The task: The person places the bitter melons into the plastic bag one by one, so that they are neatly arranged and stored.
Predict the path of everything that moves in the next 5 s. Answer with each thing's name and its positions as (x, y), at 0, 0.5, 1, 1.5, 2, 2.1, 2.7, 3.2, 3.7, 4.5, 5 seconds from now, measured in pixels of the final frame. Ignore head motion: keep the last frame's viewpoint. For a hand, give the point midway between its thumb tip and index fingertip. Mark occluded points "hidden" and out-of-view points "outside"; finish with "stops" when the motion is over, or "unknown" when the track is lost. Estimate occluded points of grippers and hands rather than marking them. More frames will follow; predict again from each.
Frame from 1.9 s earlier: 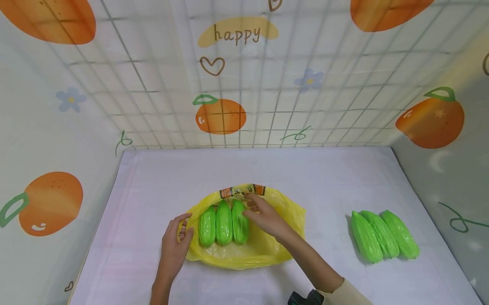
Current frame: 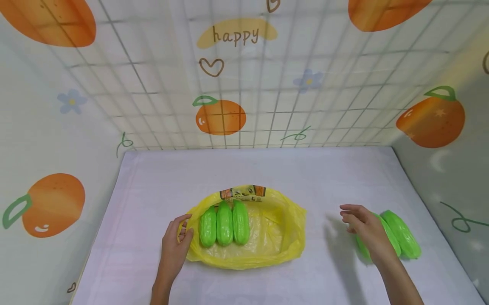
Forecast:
green bitter melon: (365, 241) (365, 241) (367, 237) (364, 238) (361, 238) (361, 238) (361, 236) (356, 231) (344, 224) (317, 218) (293, 219)
right hand: (353, 207) (373, 211) (382, 218) (378, 219) (369, 220) (369, 220) (370, 219) (364, 213) (352, 206) (327, 197) (302, 201)

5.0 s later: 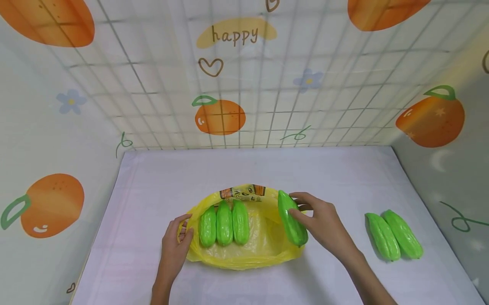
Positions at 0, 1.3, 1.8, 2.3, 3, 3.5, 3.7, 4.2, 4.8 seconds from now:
green bitter melon: (293, 219) (260, 221) stops
right hand: (302, 201) (270, 203) (269, 203) (268, 203) (272, 204) (306, 196) (330, 199) (382, 211) (397, 218)

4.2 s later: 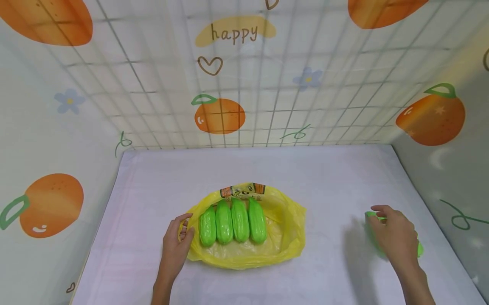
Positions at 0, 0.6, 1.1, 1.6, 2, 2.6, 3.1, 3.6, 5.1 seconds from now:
green bitter melon: (378, 233) (379, 235) (379, 234) (378, 235) (372, 231) (350, 221) (329, 212) (308, 206) (268, 218)
right hand: (382, 209) (397, 216) (395, 219) (392, 219) (383, 216) (361, 207) (341, 198) (322, 191) (280, 202)

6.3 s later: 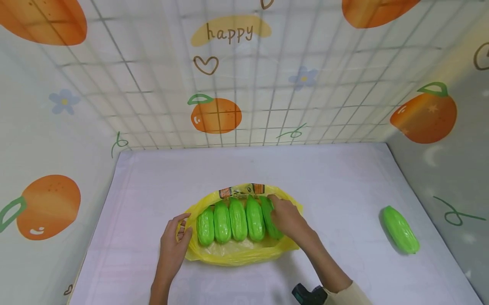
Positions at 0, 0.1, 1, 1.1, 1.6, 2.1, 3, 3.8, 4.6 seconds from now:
green bitter melon: (400, 230) (400, 230) (400, 230) (400, 230) (400, 230) (398, 228) (399, 230) (367, 212) (316, 206)
right hand: (286, 201) (285, 202) (312, 193) (320, 193) (376, 199) (401, 208) (406, 214) (374, 197) (322, 191)

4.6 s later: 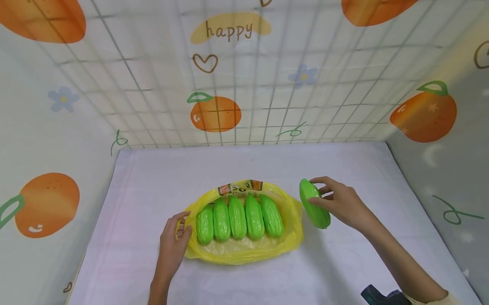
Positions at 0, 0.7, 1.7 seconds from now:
green bitter melon: (315, 204) (277, 212) (264, 214)
right hand: (321, 189) (284, 199) (274, 198)

